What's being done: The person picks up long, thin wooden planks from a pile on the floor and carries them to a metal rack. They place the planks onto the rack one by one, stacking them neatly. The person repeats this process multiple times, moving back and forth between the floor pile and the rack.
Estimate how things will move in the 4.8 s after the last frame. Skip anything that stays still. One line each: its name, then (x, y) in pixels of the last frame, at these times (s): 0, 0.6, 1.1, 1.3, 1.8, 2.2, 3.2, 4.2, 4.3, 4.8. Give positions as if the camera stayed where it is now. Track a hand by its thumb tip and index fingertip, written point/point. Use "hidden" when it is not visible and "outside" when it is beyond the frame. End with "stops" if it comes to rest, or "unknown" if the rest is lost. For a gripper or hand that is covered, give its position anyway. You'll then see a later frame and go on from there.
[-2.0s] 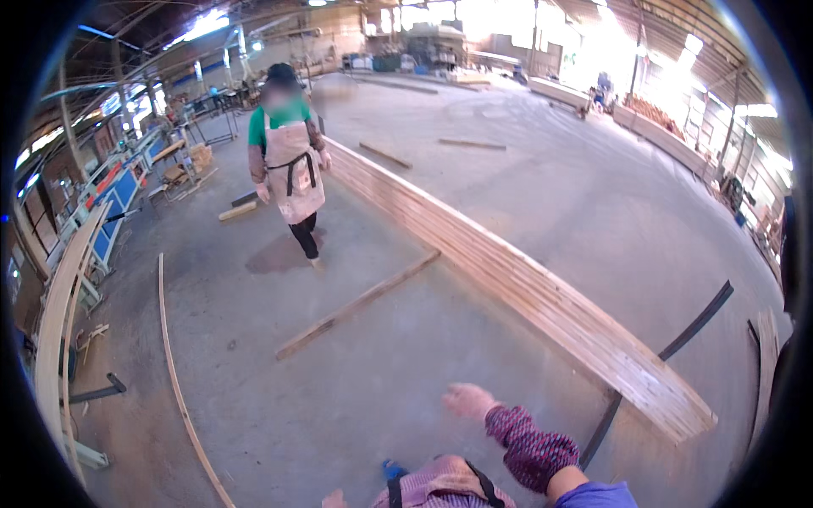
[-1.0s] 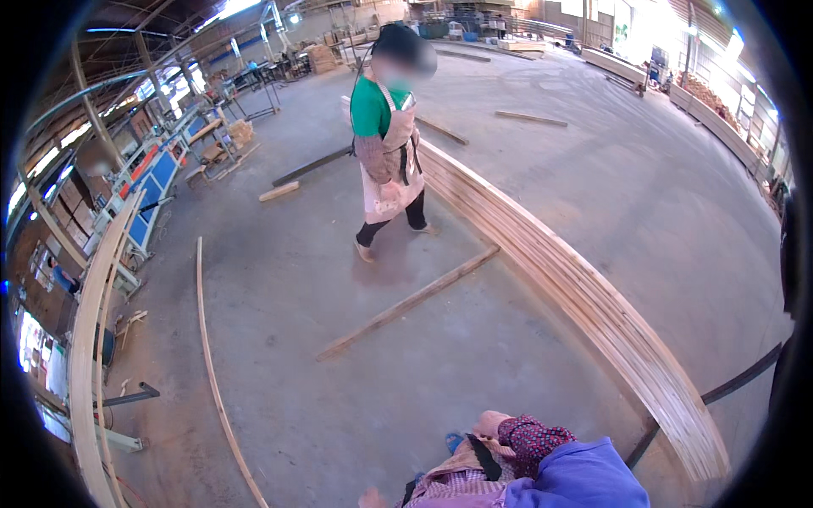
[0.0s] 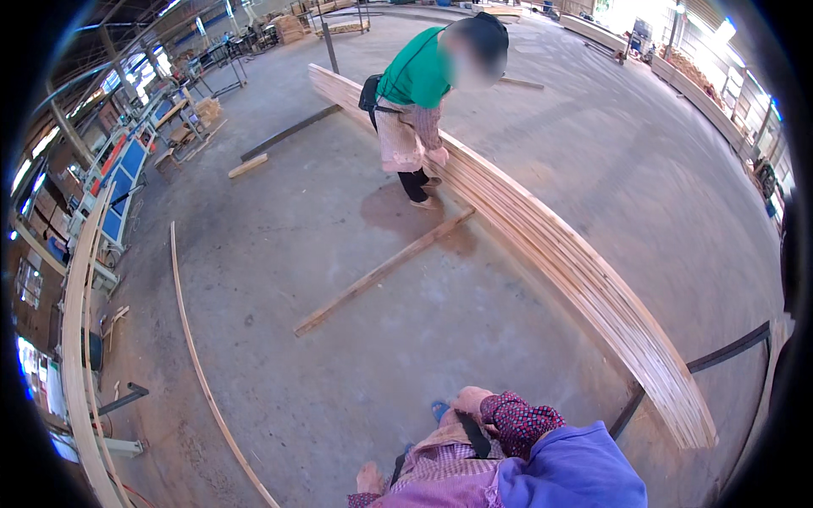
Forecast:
short wooden batten: (385, 268) (385, 268) (385, 268) (385, 268) (385, 268) (385, 268) (407, 272) (338, 285) stops
left hand: (374, 464)/(374, 468) (375, 466)/(377, 472) (388, 468)/(386, 462) (398, 439)/(397, 432) (434, 334)/(424, 330) (418, 237)/(404, 228) (418, 234)/(412, 232) (457, 271)/(452, 299) (450, 283)/(454, 310) (455, 361)/(469, 369)
right hand: (455, 404)/(461, 404) (462, 415)/(468, 415) (500, 431)/(504, 438) (516, 408)/(521, 412) (525, 272)/(528, 273) (503, 227)/(506, 225) (511, 182)/(501, 177) (471, 181)/(475, 184) (449, 190)/(454, 192) (348, 272)/(353, 272)

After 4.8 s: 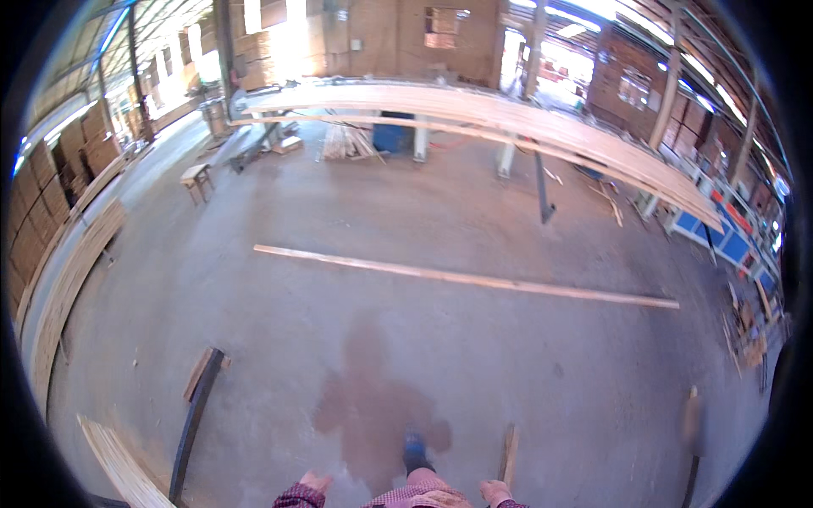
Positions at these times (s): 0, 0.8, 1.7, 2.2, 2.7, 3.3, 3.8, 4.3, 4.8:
bundle of long thin wooden planks: (508, 137) (508, 137) (508, 137) (508, 137) (508, 137) (508, 137) (508, 137) (508, 137) (332, 115)
left hand: (332, 482)/(319, 481) (277, 341)/(279, 348) (248, 259)/(247, 261) (281, 168)/(280, 167) (245, 173)/(243, 171) (225, 201)/(226, 202) (221, 172)/(224, 170) (255, 141)/(260, 133) (258, 141)/(265, 140)
right hand: (482, 483)/(480, 485) (377, 307)/(384, 313) (305, 185)/(312, 190) (316, 164)/(322, 170) (278, 169)/(283, 173) (226, 180)/(235, 184) (226, 187)/(230, 189) (234, 181)/(235, 187) (275, 136)/(273, 138)

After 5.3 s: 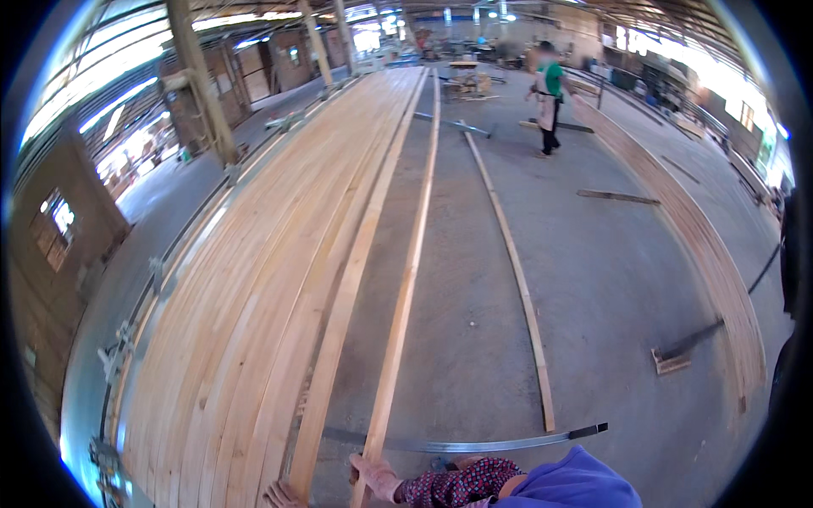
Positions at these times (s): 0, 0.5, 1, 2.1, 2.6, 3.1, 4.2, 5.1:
bundle of long thin wooden planks: (420, 222) (412, 216) (411, 236) (419, 227) (419, 205) (415, 212) (410, 229) (408, 219)
left hand: (308, 501)/(281, 482) outside/(348, 490) (331, 501)/(305, 475) outside/(375, 485) (313, 486)/(296, 462) outside/(365, 481) outside/(341, 490) outside/(336, 491)
right hand: (350, 460)/(354, 474) (350, 460)/(359, 475) (370, 466)/(368, 450) (380, 455)/(381, 457) (379, 452)/(381, 463) (381, 447)/(380, 460) (379, 447)/(389, 458) (384, 451)/(389, 450)

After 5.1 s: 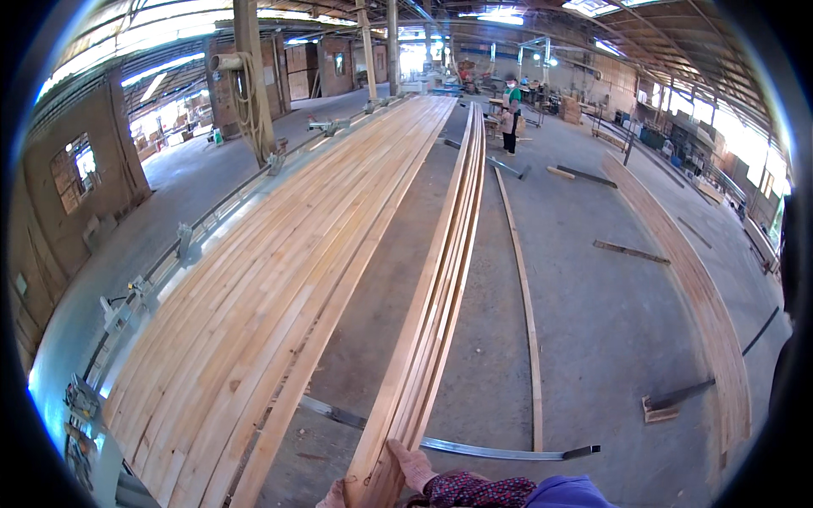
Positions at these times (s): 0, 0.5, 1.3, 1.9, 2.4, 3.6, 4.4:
bundle of long thin wooden planks: (455, 235) (462, 229) (469, 220) (475, 270) (513, 331) (523, 466) (587, 353)
left hand: outside/(341, 479) (377, 507)/(347, 480) (369, 502)/(353, 484) outside outside outside outside
right hand: (392, 447)/(394, 449) (389, 442)/(392, 452) (386, 455)/(377, 460) (409, 493)/(412, 491) outside outside outside

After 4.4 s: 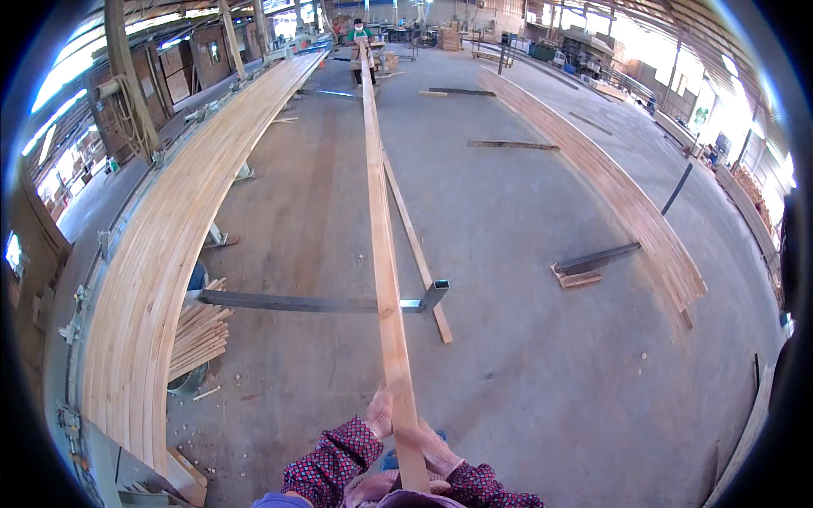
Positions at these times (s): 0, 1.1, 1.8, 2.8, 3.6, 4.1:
bundle of long thin wooden planks: (377, 190) (467, 187) (541, 186) (609, 168) (621, 252) (599, 295)
left hand: (399, 380)/(407, 380) (555, 359)/(547, 363) (603, 284)/(601, 296) (661, 273)/(661, 281) (654, 275)/(651, 282) (638, 284)/(633, 288)
right hand: (401, 428)/(400, 420) (571, 407)/(551, 409) (650, 366)/(634, 368) (702, 306)/(697, 308) (679, 315)/(674, 319) (662, 305)/(661, 306)

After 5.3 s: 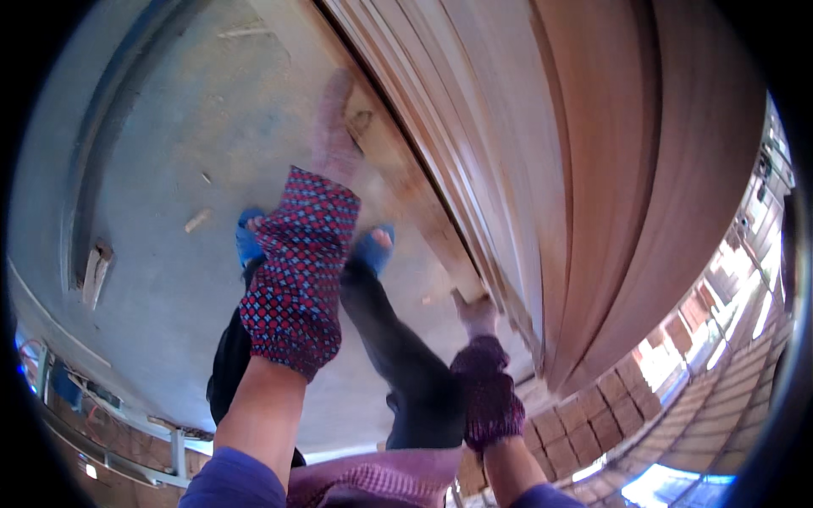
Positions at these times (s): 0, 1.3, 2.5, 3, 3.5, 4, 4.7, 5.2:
left hand: (324, 101)/(335, 86) (274, 236)/(266, 217) (64, 312)/(75, 307) (36, 226)/(42, 236) unknown
right hand: (485, 296)/(473, 286) (473, 302)/(468, 307) (433, 78)/(436, 81) unknown

